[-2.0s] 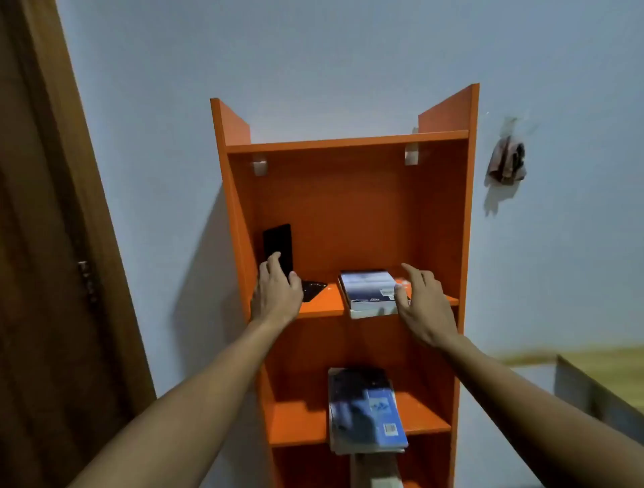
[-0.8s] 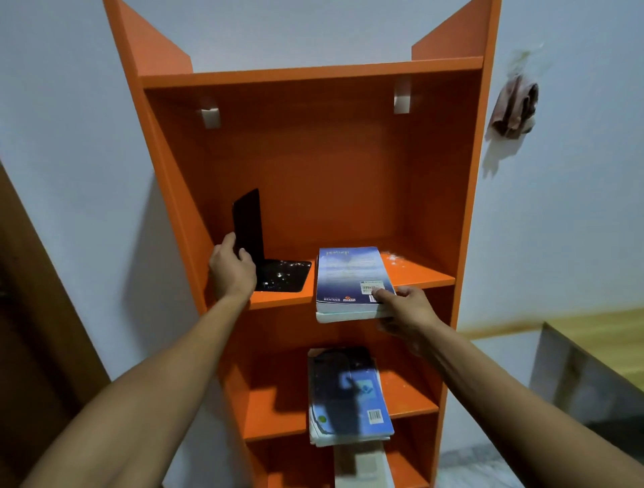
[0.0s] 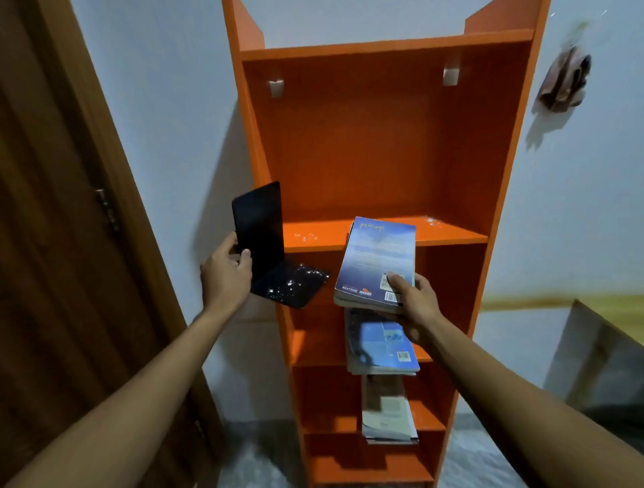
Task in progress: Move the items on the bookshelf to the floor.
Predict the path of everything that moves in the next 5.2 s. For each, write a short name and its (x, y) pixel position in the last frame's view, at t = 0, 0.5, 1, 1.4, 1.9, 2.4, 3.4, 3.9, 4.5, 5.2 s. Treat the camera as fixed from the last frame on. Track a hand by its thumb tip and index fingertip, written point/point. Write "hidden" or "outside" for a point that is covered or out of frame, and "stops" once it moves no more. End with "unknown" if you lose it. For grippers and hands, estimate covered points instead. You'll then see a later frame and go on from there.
black metal bookend: (270, 254) (216, 408) outside outside outside outside stops
small stack of books with purple-blue cover: (376, 263) (330, 395) outside outside outside outside stops
stack of large light-blue textbooks: (380, 342) (380, 342) (380, 342) (380, 342) (380, 342) (380, 342) (380, 342) (376, 360) (379, 378) (387, 442)
stack of books with beige cover: (387, 408) (387, 408) (387, 408) (387, 408) (387, 408) (387, 408) (387, 408) (386, 413) (383, 440) outside
left hand: (245, 249)/(248, 233) (188, 406)/(191, 395) outside outside outside outside (365, 419)/(345, 404) (377, 430)/(368, 421) (375, 453)/(368, 442) outside
right hand: (387, 276)/(393, 275) (357, 396)/(356, 384) outside outside outside outside (422, 372)/(428, 359) (408, 375)/(423, 357) (383, 382)/(388, 373) (398, 439)/(411, 419)

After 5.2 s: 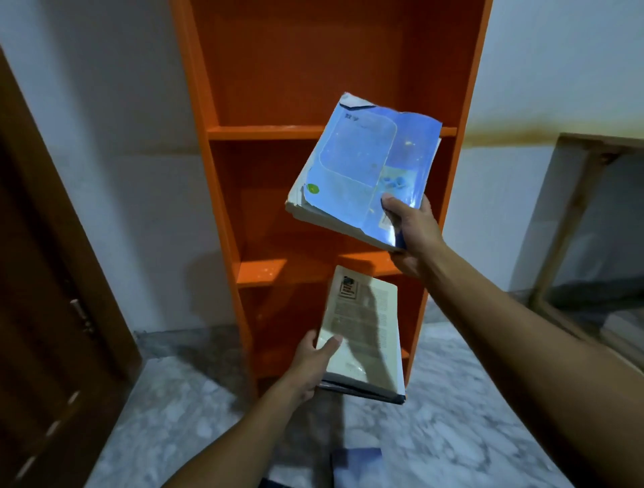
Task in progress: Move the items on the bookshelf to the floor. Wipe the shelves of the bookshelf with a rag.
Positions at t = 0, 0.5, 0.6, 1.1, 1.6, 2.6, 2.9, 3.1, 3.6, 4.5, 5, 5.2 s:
stack of large light-blue textbooks: (366, 171) (403, 362) (406, 387) (387, 475) outside (444, 174) hidden hidden hidden hidden hidden hidden
stack of books with beige cover: (362, 333) (360, 483) outside outside outside hidden hidden hidden hidden hidden hidden hidden
left hand: (341, 339)/(335, 336) (339, 483)/(337, 465) outside outside (305, 481)/(301, 483) outside/(388, 17) outside outside outside outside outside outside
right hand: (380, 202)/(397, 186) (428, 381)/(433, 360) (429, 407)/(433, 387) outside/(410, 476) outside (491, 32)/(502, 50) outside outside outside outside outside outside

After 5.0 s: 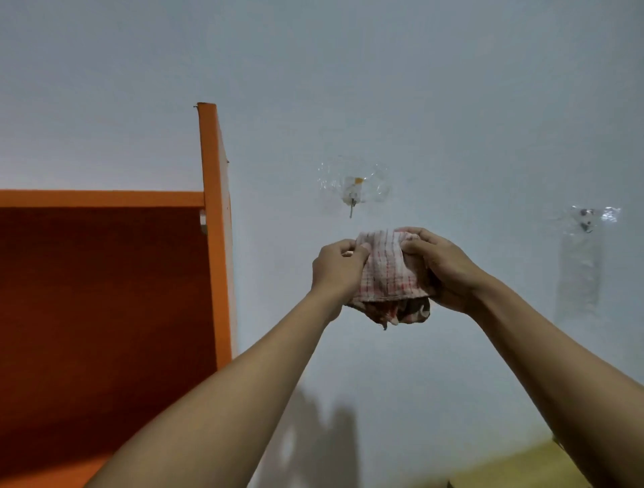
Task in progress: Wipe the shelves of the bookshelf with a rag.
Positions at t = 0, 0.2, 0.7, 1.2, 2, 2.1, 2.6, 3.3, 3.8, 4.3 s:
pink checked rag: (389, 276) (386, 328) outside outside (148, 435) (153, 458) outside (177, 428) outside (34, 456)
left hand: (367, 243)/(371, 260) (363, 277)/(374, 295) (117, 487)/outside outside outside outside outside outside outside outside
right hand: (403, 247)/(389, 240) (415, 284)/(395, 289) outside outside (148, 427)/(167, 395) (156, 458)/(171, 429) outside (171, 420)/(172, 424) outside (32, 474)/outside

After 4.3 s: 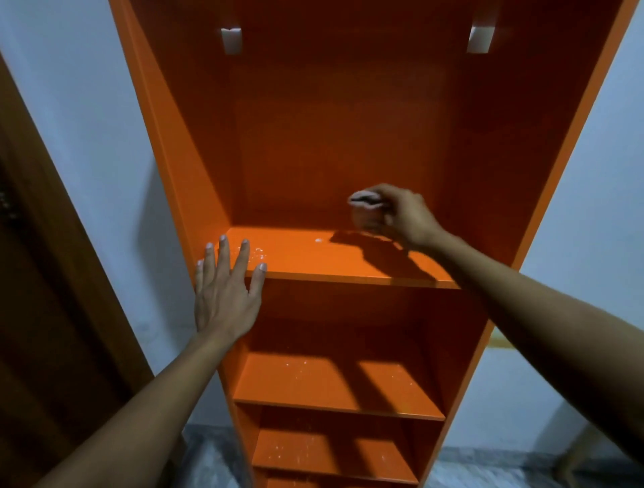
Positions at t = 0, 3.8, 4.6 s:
pink checked rag: (369, 209) (454, 315) (393, 372)
left hand: (260, 266)/(241, 239) (296, 377)/(281, 338) (321, 411)/(297, 392)
right hand: (376, 217)/(359, 202) (458, 320)/(438, 316) (382, 389)/(390, 370)

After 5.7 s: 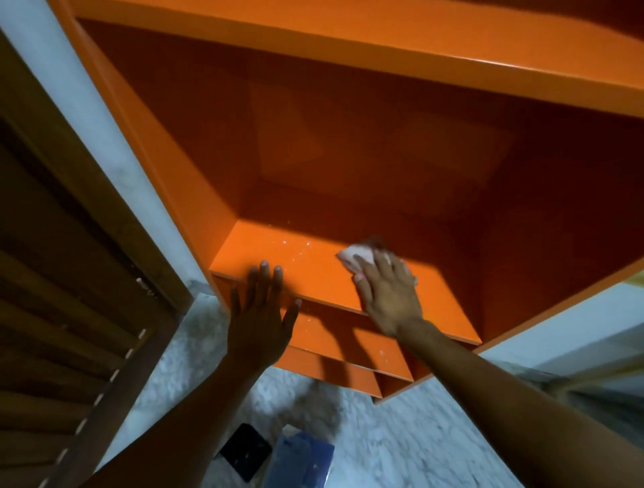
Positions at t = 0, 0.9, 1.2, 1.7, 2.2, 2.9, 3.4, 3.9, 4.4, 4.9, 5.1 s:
pink checked rag: (364, 259) (343, 222) (283, 257) (267, 233) (253, 212) (232, 281) (364, 318) (391, 360) (385, 342) (323, 368) (387, 318)
left hand: (296, 298)/(277, 274) (272, 288)/(244, 262) (236, 296)/(226, 264) unknown
right hand: (358, 277)/(358, 262) (329, 237)/(326, 217) (282, 287)/(277, 269) unknown

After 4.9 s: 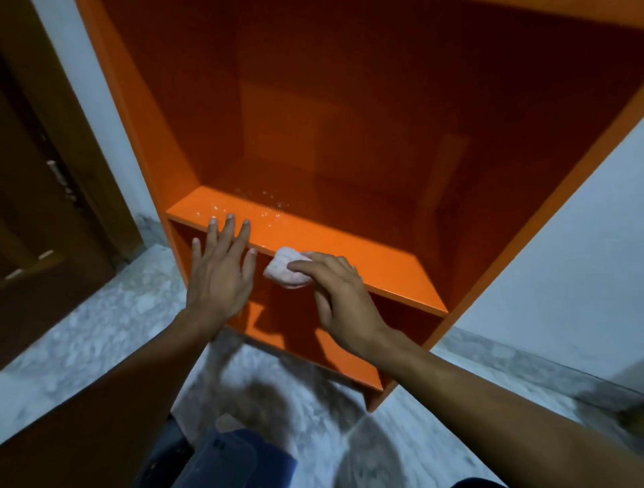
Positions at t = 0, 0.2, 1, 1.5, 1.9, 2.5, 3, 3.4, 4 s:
pink checked rag: (289, 268) (408, 206) (270, 290) (365, 199) (288, 201) (297, 186) (261, 184) (202, 225) (240, 161)
left hand: (253, 250)/(245, 220) (254, 247)/(244, 217) (245, 262)/(241, 216) (253, 251)/(242, 215) (240, 232)/(211, 204) (177, 231)/(157, 195) (178, 227)/(152, 180) (156, 227)/(144, 173) (149, 222)/(144, 170)
right hand: (321, 288)/(293, 264) (398, 228)/(387, 216) (299, 292)/(279, 285) (350, 199)/(351, 197) (275, 212)/(269, 200) (304, 195)/(287, 176) (249, 193)/(244, 188) (219, 229)/(201, 221) (229, 161)/(228, 153)

